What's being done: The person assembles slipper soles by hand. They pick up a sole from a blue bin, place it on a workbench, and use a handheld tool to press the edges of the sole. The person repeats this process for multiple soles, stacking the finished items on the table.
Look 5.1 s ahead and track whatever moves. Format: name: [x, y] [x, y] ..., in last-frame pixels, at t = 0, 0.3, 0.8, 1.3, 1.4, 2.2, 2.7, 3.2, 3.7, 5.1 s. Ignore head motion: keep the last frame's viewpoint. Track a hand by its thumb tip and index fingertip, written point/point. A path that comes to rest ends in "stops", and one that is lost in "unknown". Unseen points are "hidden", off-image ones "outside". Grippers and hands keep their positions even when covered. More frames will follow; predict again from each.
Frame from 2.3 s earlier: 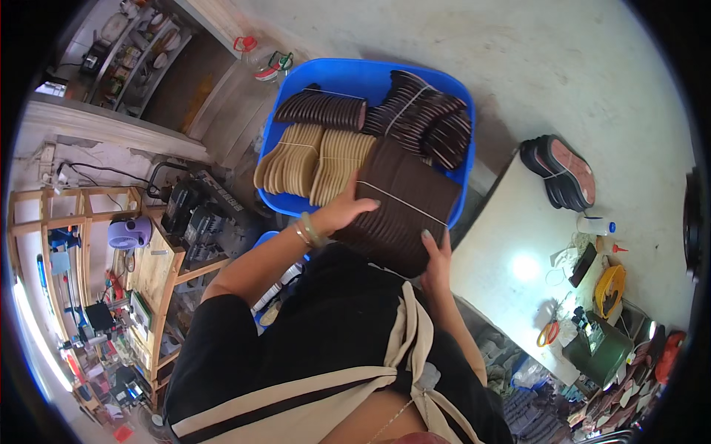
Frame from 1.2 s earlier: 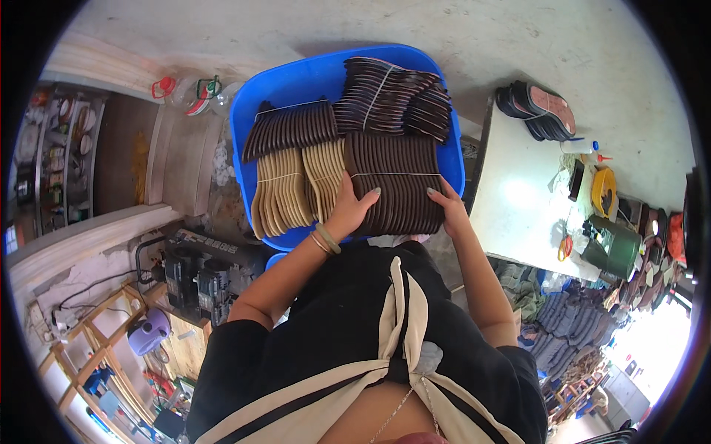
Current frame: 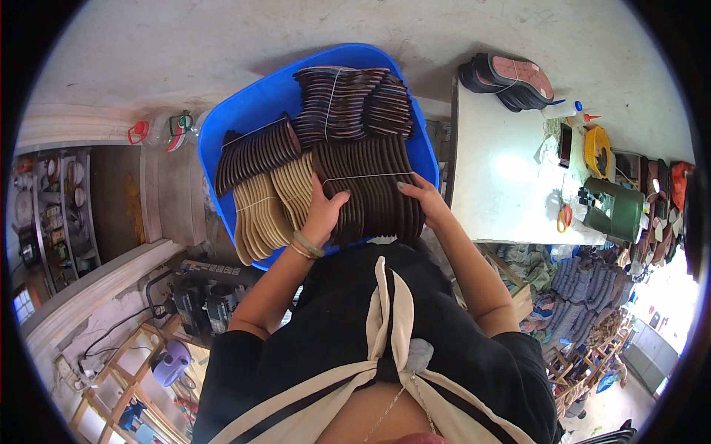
tied bundle of dark brown soles: [369, 189] [366, 187] [390, 175] stops
stack of pink soles with dark edging: [508, 81] [508, 81] [508, 81] [494, 75] [481, 67] [520, 128] [517, 180] [531, 190] [536, 205] [556, 215]
left hand: [345, 193]/[321, 175] [344, 187]/[313, 170] [405, 133]/[400, 105] [493, 62]/[482, 46] [481, 59]/[462, 43] [504, 102]/[494, 109] [475, 149]/[456, 139] [523, 185]/[533, 173] [525, 186]/[534, 171] [492, 188]/[487, 162]
right hand: [401, 186]/[397, 170] [395, 180]/[394, 162] [450, 165]/[443, 164] [480, 184]/[472, 179] [490, 184]/[481, 180] [508, 169]/[520, 151] [496, 193]/[500, 169] [501, 212]/[499, 203] [516, 219]/[518, 207] [557, 209]/[558, 197]

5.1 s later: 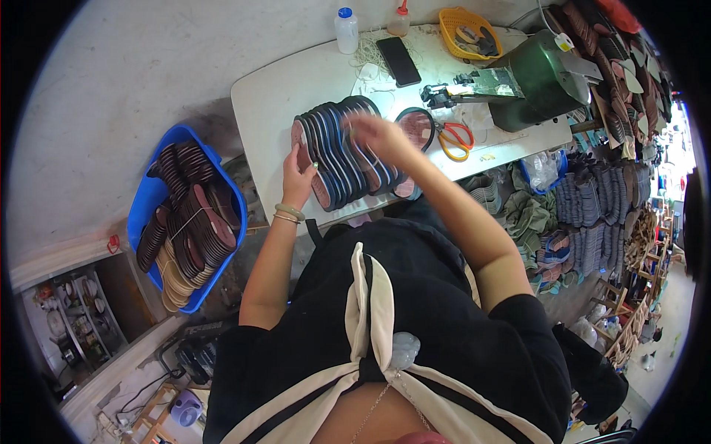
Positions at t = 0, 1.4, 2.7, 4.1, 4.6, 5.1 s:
pink and brown slipper sole: hidden [411, 102] [421, 74] [457, 131] [448, 109] [436, 91]
left hand: [314, 167]/[296, 146] [412, 94]/[418, 93] [446, 86]/[440, 81] [449, 91]/[430, 93] [433, 70]/[413, 65] [441, 93]/[440, 70]
right hand: [359, 142]/[347, 130] [418, 140]/[434, 104] [449, 100]/[438, 109] [459, 166]/[439, 173] [454, 146]/[441, 151] [448, 114]/[434, 125]

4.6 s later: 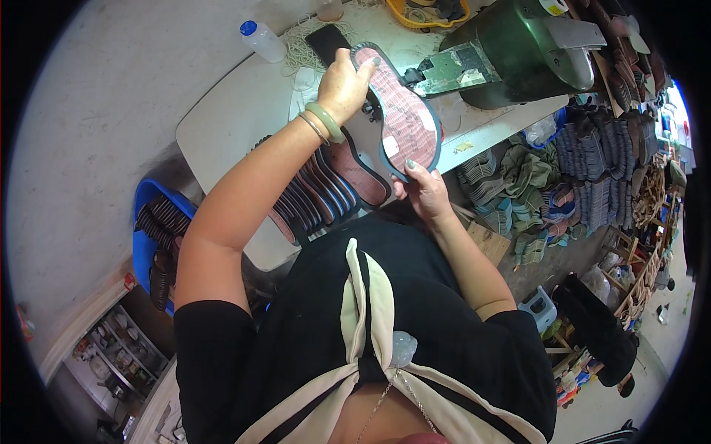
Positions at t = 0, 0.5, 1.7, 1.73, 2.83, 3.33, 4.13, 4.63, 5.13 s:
stack of pink soles with dark edging: [320, 189] [320, 189] [320, 189] [320, 189] [320, 189] [320, 189] [320, 189] [320, 189] [305, 182]
pink and brown slipper sole: [398, 114] [377, 97] [381, 137] [383, 136] [352, 117] [293, 155] [278, 141] [279, 138] [261, 117]
left hand: [372, 65]/[347, 61] [385, 96]/[381, 60] [385, 108]/[360, 79] [386, 108]/[360, 78] [327, 93]/[305, 80] [282, 167]/[283, 154] [270, 153]/[265, 141] [289, 149]/[291, 138] [277, 207]/[255, 204]
right hand: [410, 163]/[395, 171] [396, 126]/[381, 142] [404, 116]/[395, 129] [403, 125]/[394, 136] [377, 145]/[368, 136] [299, 223]/[292, 168] [297, 157]/[282, 153] [311, 190]/[291, 137] [300, 141]/[272, 133]

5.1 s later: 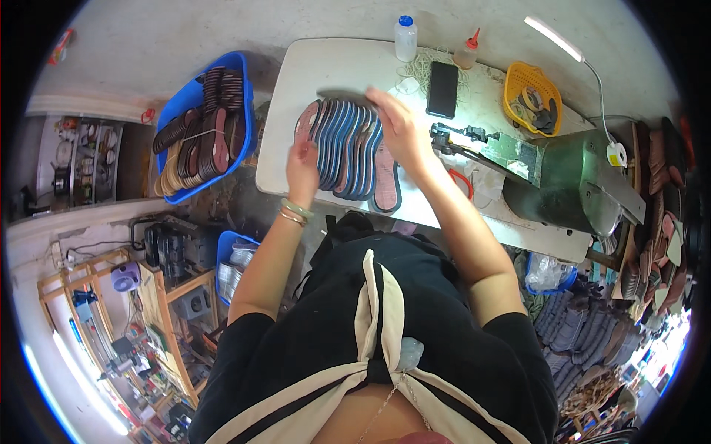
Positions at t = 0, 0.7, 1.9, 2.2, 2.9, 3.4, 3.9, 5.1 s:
stack of pink soles with dark edging: [349, 151] [378, 160] [379, 152] stops
pink and brown slipper sole: [365, 80] [369, 58] stops
pink and brown slipper sole: hidden [417, 180] [406, 147] [435, 132] [455, 112] [439, 105] [414, 137] [455, 145]
left hand: [316, 146]/[303, 132] [341, 164]/[331, 141] [411, 152]/[417, 148] [437, 133]/[439, 131] [458, 136]/[469, 114] [453, 125]/[454, 117] [449, 130]/[453, 118] [458, 109]/[439, 97]
right hand: [379, 108]/[369, 87] [414, 196]/[424, 171] [404, 174]/[429, 150] [432, 170]/[455, 141] [456, 153]/[442, 154] [453, 142]/[437, 150] [461, 141]/[449, 154] [437, 189]/[427, 186]

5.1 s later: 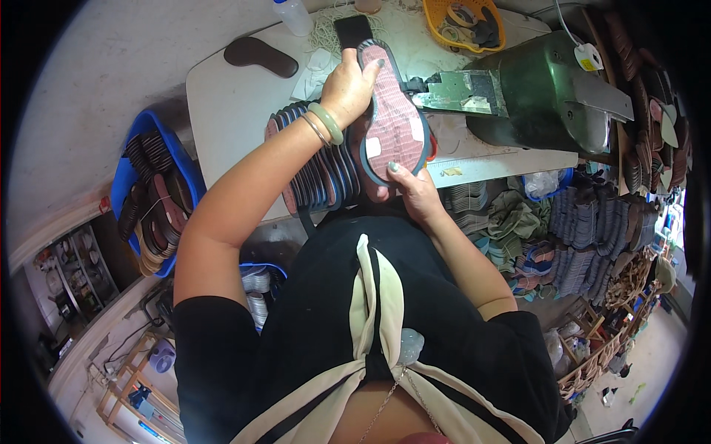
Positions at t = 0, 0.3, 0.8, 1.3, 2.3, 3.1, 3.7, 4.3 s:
pink and brown slipper sole: [390, 114] [381, 102] [367, 97] [357, 104] [391, 115] [247, 73] stops
pink and brown slipper sole: hidden hidden hidden hidden hidden hidden [320, 147] [348, 130]
left hand: [379, 64]/[353, 60] [369, 50]/[335, 26] [376, 93]/[384, 75] [365, 99]/[355, 80] [387, 86]/[354, 69] [286, 154]/[259, 155] [300, 147]/[307, 145] [346, 125]/[354, 119]
right hand: [392, 165]/[380, 165] [388, 143]/[377, 147] [396, 111]/[384, 126] [395, 103]/[386, 128] [416, 151]/[403, 146] [297, 126]/[299, 117] [337, 163]/[332, 145] [361, 184]/[377, 128]

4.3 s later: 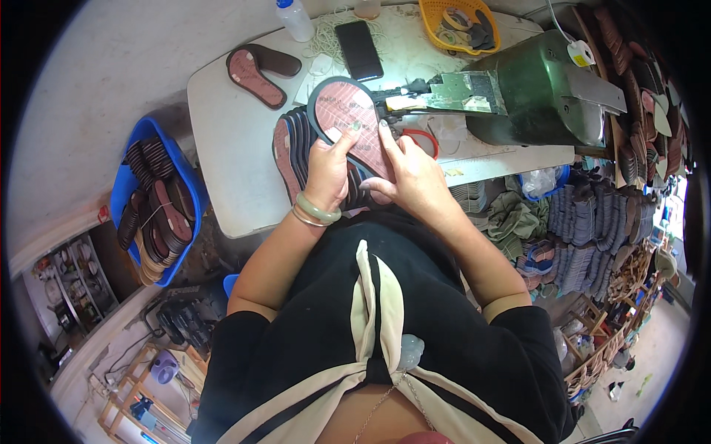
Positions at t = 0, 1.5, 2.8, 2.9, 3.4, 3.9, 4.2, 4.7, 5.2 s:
pink and brown slipper sole: [354, 131] [349, 102] [392, 112] [388, 108] [376, 101] [365, 102] [362, 131] [387, 128] [397, 111]
left hand: [353, 126]/[360, 120] [383, 91]/[383, 80] [375, 63]/[348, 47] [368, 59]/[344, 47] [386, 102]/[389, 76] [373, 94]/[367, 75] [378, 104]/[363, 84] [389, 96]/[359, 79] [386, 78]/[358, 73]
right hand: [368, 184]/[383, 128] [401, 106]/[388, 123] [394, 162]/[383, 170] [393, 155]/[381, 162] [396, 126]/[384, 139] [402, 103]/[394, 126] [407, 102]/[395, 122] [396, 153]/[385, 145] [427, 146]/[413, 141]

